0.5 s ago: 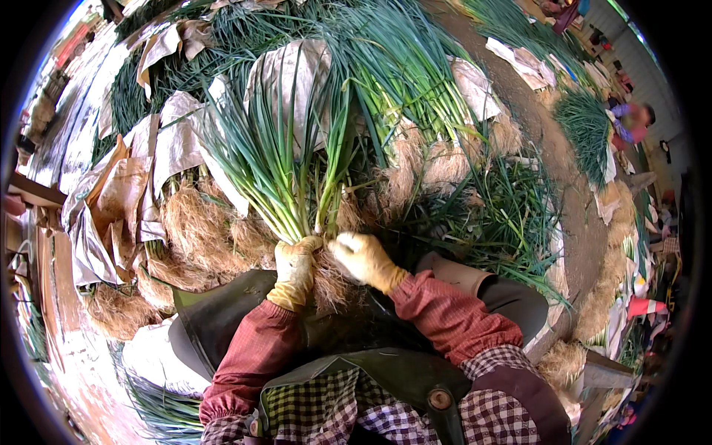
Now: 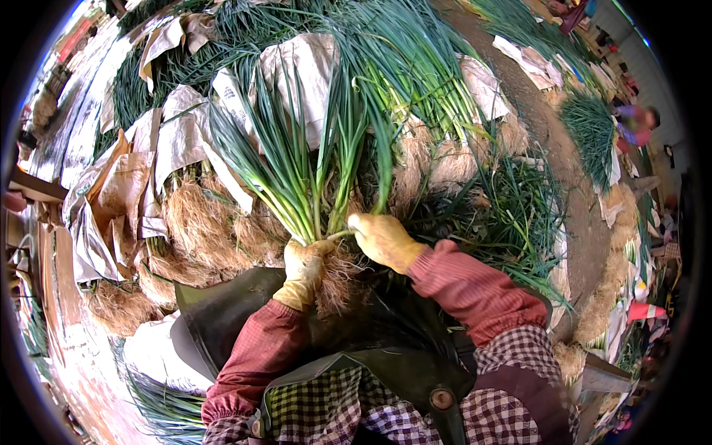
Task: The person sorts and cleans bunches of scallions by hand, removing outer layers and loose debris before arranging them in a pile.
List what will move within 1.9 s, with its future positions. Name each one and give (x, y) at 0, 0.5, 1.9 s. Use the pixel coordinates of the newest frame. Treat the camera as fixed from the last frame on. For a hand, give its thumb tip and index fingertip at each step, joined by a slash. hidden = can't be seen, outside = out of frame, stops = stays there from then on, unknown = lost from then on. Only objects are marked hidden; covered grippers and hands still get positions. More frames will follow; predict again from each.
bunch of scallions with roots: (305, 200) (263, 193) (314, 196)
left hand: (330, 243)/(325, 234) (255, 227)/(270, 206) (326, 232)/(338, 234)
right hand: (359, 230)/(359, 226) (359, 249)/(355, 240) (336, 217)/(335, 216)

